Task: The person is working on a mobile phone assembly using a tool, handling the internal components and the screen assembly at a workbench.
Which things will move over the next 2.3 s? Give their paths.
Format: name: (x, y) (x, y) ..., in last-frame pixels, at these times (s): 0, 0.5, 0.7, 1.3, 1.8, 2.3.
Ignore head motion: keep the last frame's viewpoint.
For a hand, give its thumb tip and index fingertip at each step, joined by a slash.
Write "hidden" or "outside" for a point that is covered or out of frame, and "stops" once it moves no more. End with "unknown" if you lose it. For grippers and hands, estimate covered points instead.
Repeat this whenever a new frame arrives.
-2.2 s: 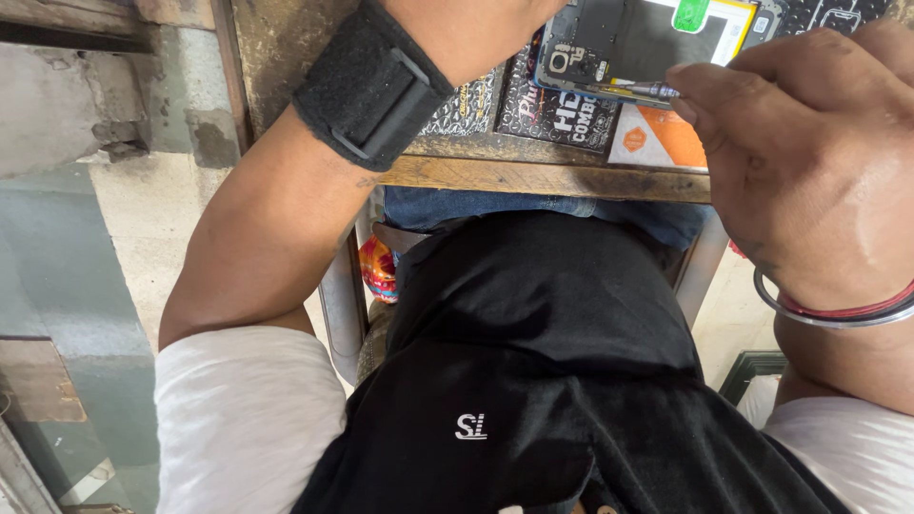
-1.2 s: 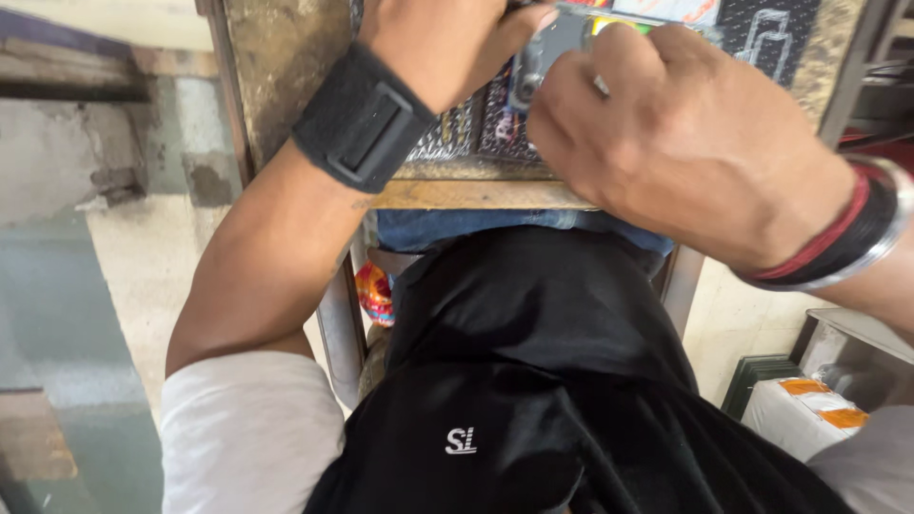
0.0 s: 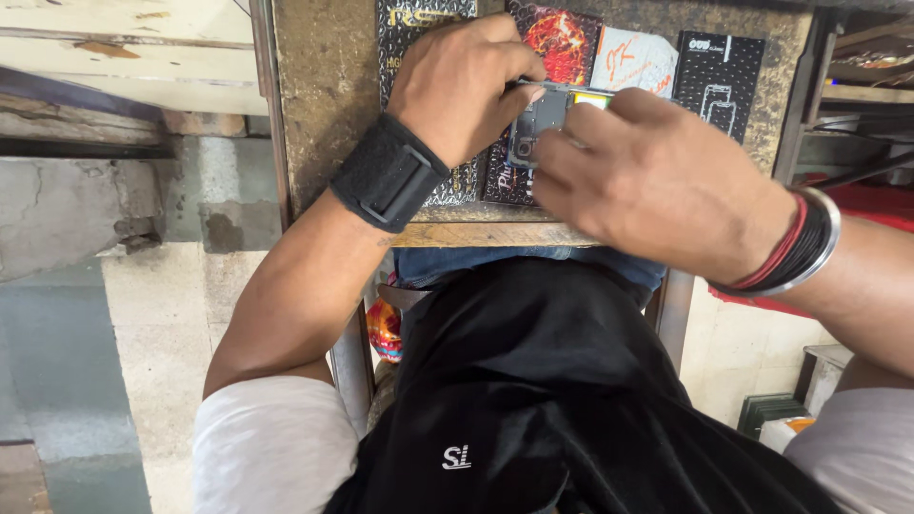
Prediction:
left hand: (537, 90)/(528, 76) (539, 95)/(530, 82) (543, 84)/(535, 71) (623, 108)/(617, 125) (616, 132)/(624, 159) (556, 262)/(553, 235)
right hand: (585, 184)/(589, 178) (583, 187)/(583, 178) (585, 176)/(580, 159) (587, 183)/(587, 167) (594, 185)/(596, 166) (587, 177)/(584, 160)

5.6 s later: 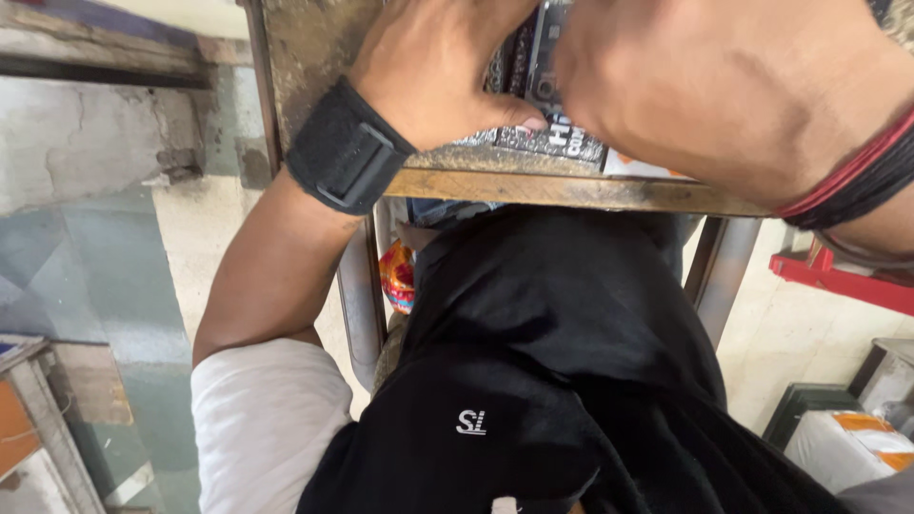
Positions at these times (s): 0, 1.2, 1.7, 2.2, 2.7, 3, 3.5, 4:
small metal precision screwdriver: hidden hidden (648, 40) (639, 50) (632, 53) (630, 52) (648, 73) (650, 73)
left hand: (529, 126)/outside (524, 130)/(548, 25) (543, 102)/(549, 38) (537, 72)/(541, 34) (533, 63)/(538, 36) (537, 62)/(541, 41) (532, 35)/(527, 43) (537, 53)/(534, 47)
right hand: (651, 70)/(666, 54) (622, 68)/(622, 43) (678, 44)/(666, 32) (667, 73)/(659, 49) (668, 73)/(657, 50) (669, 73)/(661, 50) (662, 86)/(670, 63) (664, 85)/(669, 62)

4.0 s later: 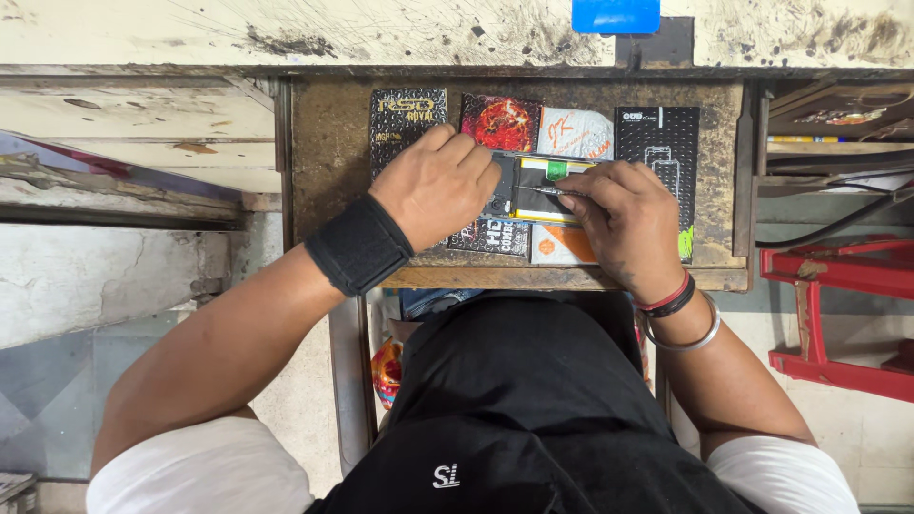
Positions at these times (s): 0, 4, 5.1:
right hand: (568, 198)/(565, 184) (540, 194)/(508, 171) (543, 198)/(515, 179)

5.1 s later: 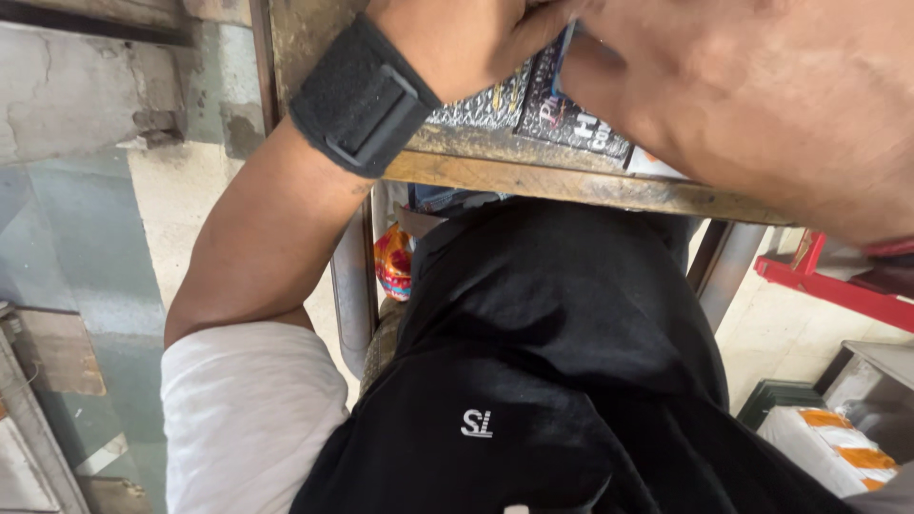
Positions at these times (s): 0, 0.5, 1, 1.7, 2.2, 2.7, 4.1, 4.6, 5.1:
small metal precision screwdriver: hidden hidden (663, 31) (709, 51) (709, 45) (702, 53) (695, 67) (685, 44) hidden
right hand: (675, 78)/(642, 41) (669, 121)/(648, 44) (724, 65)/(679, 24) (719, 68)/(713, 46) (719, 67)/(716, 39) (711, 76)/(712, 46) (710, 83)/(711, 69) (744, 89)/(743, 66) (698, 70)/(704, 48)

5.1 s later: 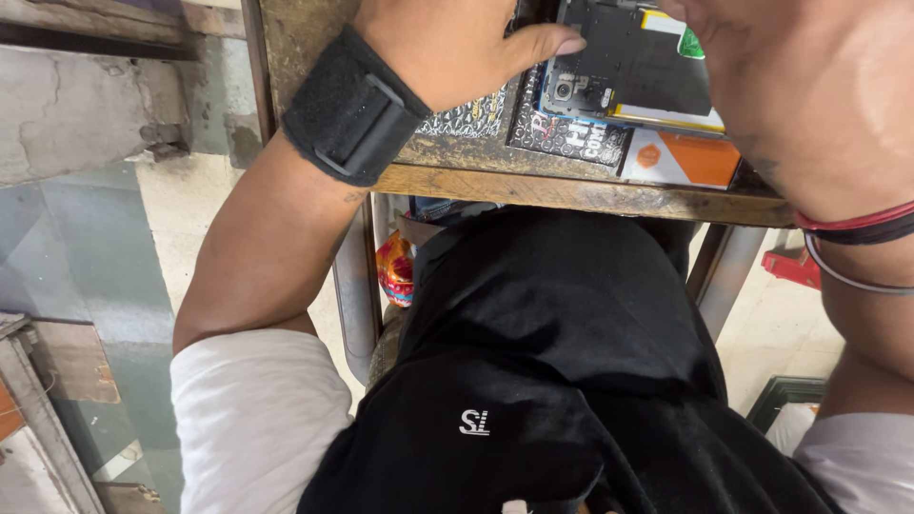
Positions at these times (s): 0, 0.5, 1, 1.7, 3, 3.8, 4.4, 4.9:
left hand: (567, 41)/(520, 1) (540, 32)/outside (539, 44)/(541, 2) (549, 49)/outside (552, 34)/outside (549, 33)/outside (553, 47)/outside (555, 6)/outside
right hand: (688, 87)/(694, 65) (605, 31)/(642, 14) (592, 19)/(623, 2) (605, 19)/outside (599, 9)/outside (604, 16)/outside (657, 16)/(634, 6) (699, 80)/(705, 57)

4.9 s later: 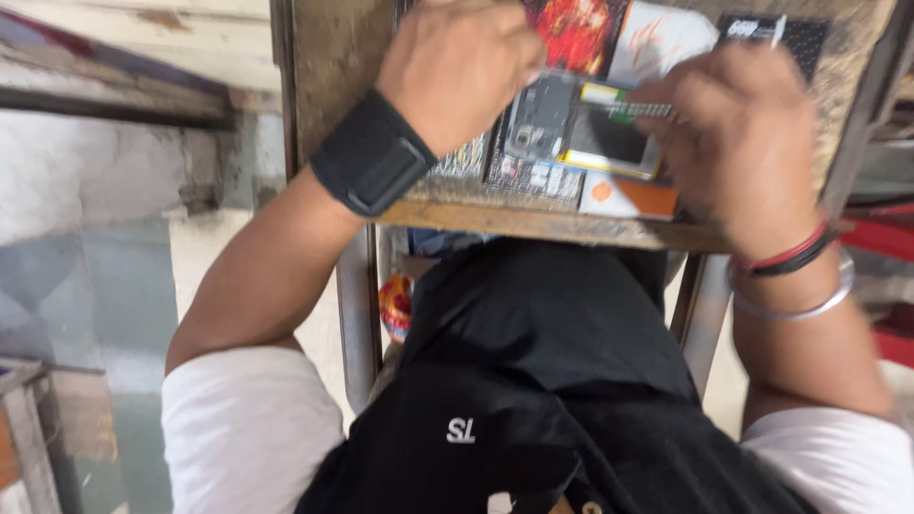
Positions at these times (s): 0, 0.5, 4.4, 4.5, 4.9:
small metal precision screwdriver: (646, 110) (640, 123) (576, 122) (577, 117) hidden
right hand: (652, 128)/(653, 110) (650, 138)/(646, 113) (621, 151)/(593, 120) (621, 148)/(594, 116) (591, 151)/(587, 120)

